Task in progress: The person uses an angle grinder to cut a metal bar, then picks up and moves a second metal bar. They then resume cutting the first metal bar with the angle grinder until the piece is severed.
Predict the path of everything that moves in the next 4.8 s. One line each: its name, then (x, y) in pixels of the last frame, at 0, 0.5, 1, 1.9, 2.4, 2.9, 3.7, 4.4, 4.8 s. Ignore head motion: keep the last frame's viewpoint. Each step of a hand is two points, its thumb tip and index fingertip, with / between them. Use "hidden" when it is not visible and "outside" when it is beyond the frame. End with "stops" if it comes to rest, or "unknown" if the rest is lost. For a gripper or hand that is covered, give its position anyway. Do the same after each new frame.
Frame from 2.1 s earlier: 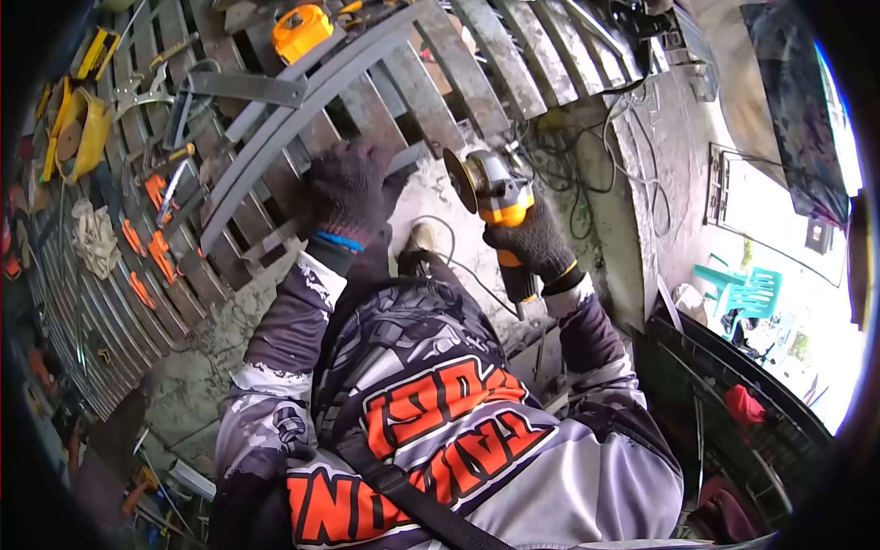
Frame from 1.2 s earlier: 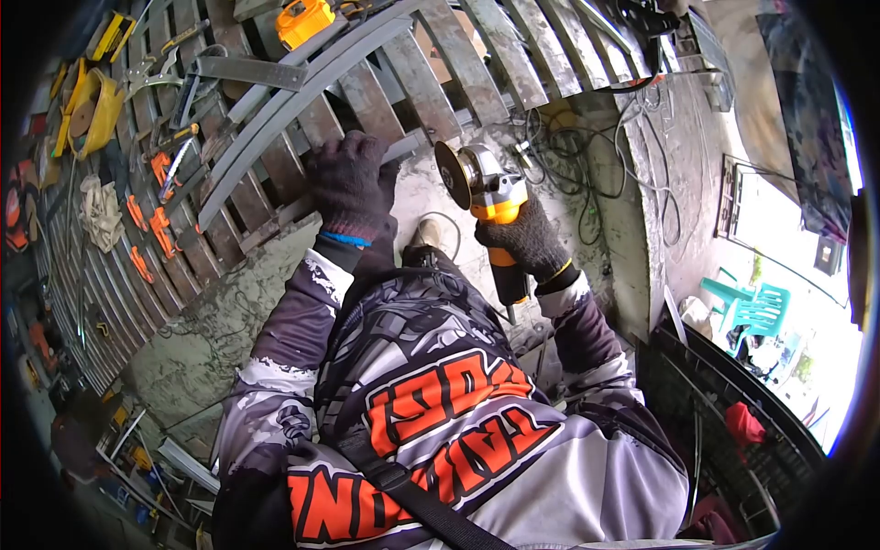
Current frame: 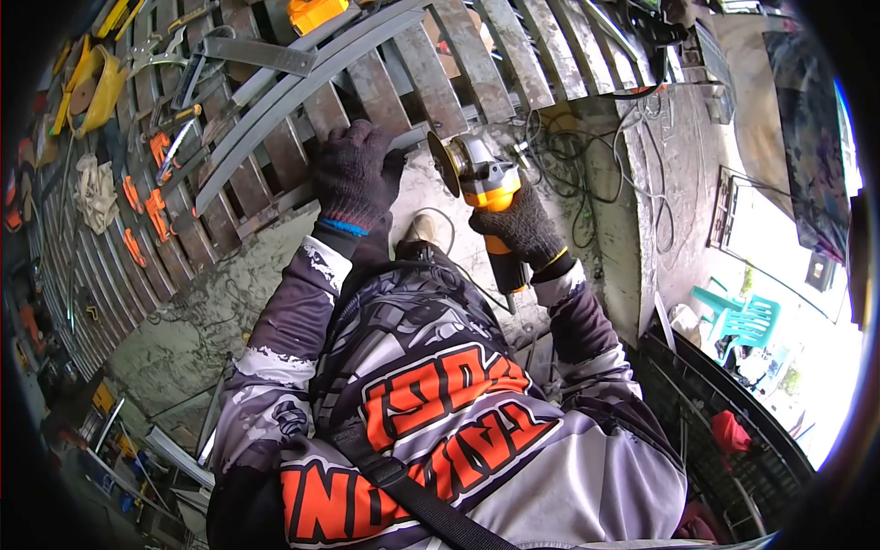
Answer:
yellow and black angle grinder: (492, 194) (492, 193) (492, 191) (491, 186) (491, 182) (489, 176) (509, 171) (498, 200) (494, 198)
right hand: (472, 222)/(486, 175) (471, 222)/(487, 172) (471, 219)/(486, 170) (468, 216)/(483, 171) (466, 210)/(481, 168) (465, 207)/(481, 166) (479, 202)/(492, 170) (475, 228)/(490, 182) (472, 224)/(489, 181)

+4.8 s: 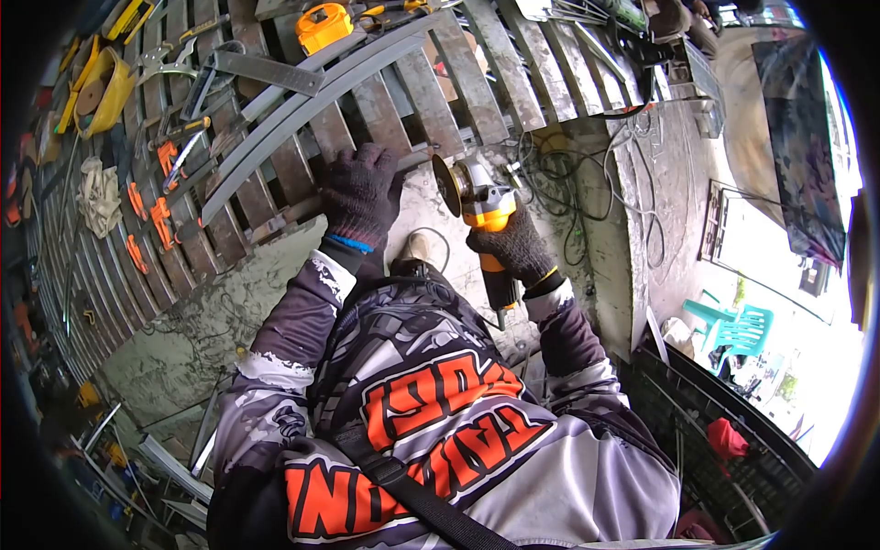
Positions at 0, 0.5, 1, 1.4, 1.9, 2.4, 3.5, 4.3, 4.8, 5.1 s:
yellow and black angle grinder: (490, 216) (489, 211) (488, 206) (489, 201) (490, 195) (510, 194) (492, 209) (491, 205) (490, 200) (490, 197)
right hand: (469, 240)/(484, 200) (467, 238)/(479, 194) (465, 231)/(483, 189) (465, 225)/(481, 190) (466, 222)/(482, 184) (484, 222)/(494, 189) (471, 236)/(485, 194) (468, 231)/(484, 191) (467, 225)/(483, 185) (467, 223)/(482, 185)

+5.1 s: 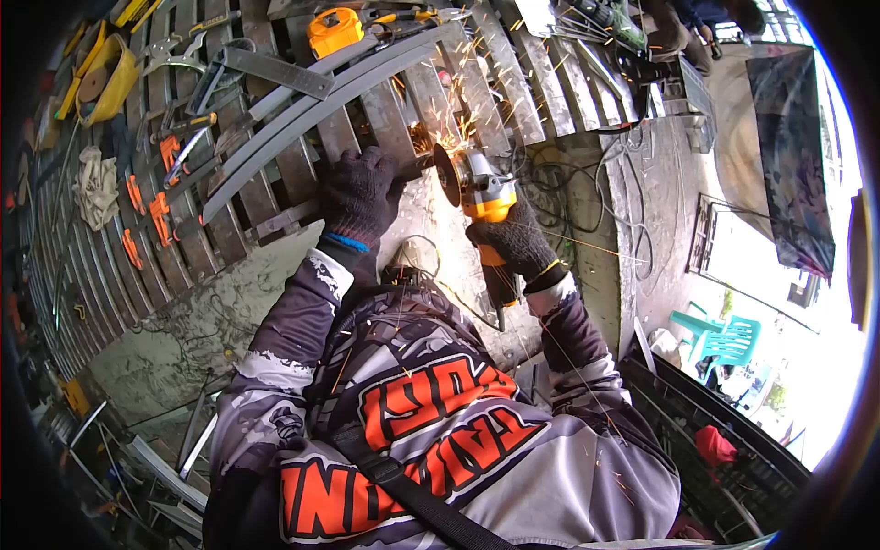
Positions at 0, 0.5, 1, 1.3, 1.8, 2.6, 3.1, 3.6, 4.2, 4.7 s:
yellow and black angle grinder: (490, 206) (488, 196) (507, 212) (497, 229) (494, 231) (486, 221) (488, 223) (489, 225) (488, 213) (487, 209)
right hand: (467, 231)/(482, 194) (465, 224)/(480, 186) (482, 237)/(490, 206) (477, 255)/(485, 220) (475, 254)/(485, 215) (468, 247)/(480, 203) (469, 248)/(480, 207) (468, 250)/(479, 208) (467, 239)/(479, 200) (467, 232)/(479, 197)

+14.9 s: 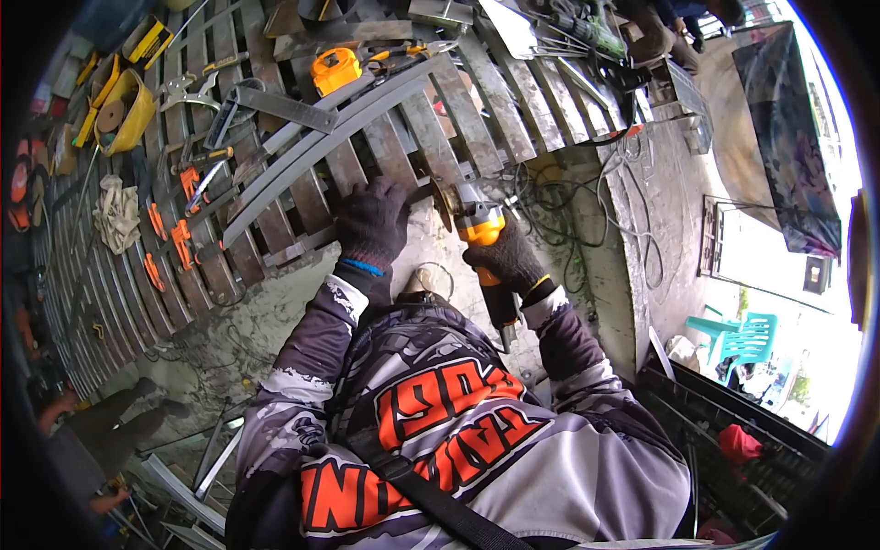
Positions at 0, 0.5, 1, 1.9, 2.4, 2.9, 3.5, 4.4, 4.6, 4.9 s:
yellow and black angle grinder: (481, 231) (500, 260) (482, 249) (481, 233) (476, 273) (488, 306) (477, 317) (442, 332) (439, 340) (443, 351)
short flat metal bar: (418, 194) (413, 198) (412, 203) (416, 198) (381, 150) (382, 142) (388, 141) (400, 157) stops
left hand: (403, 208)/(399, 196) (395, 217)/(394, 202) (399, 219)/(396, 196) (398, 215)/(400, 194) (378, 168)/(367, 144) (383, 161)/(367, 134) (377, 159)/(375, 135) (391, 175)/(388, 161) (391, 168)/(389, 146) (401, 179)/(392, 153)
right hand: (465, 254)/(481, 222) (483, 278)/(495, 242) (467, 267)/(483, 236) (467, 258)/(485, 220) (467, 304)/(484, 265) (475, 337)/(492, 298) (457, 331)/(496, 304) (427, 346)/(459, 321) (423, 352)/(456, 327) (427, 362)/(462, 336)

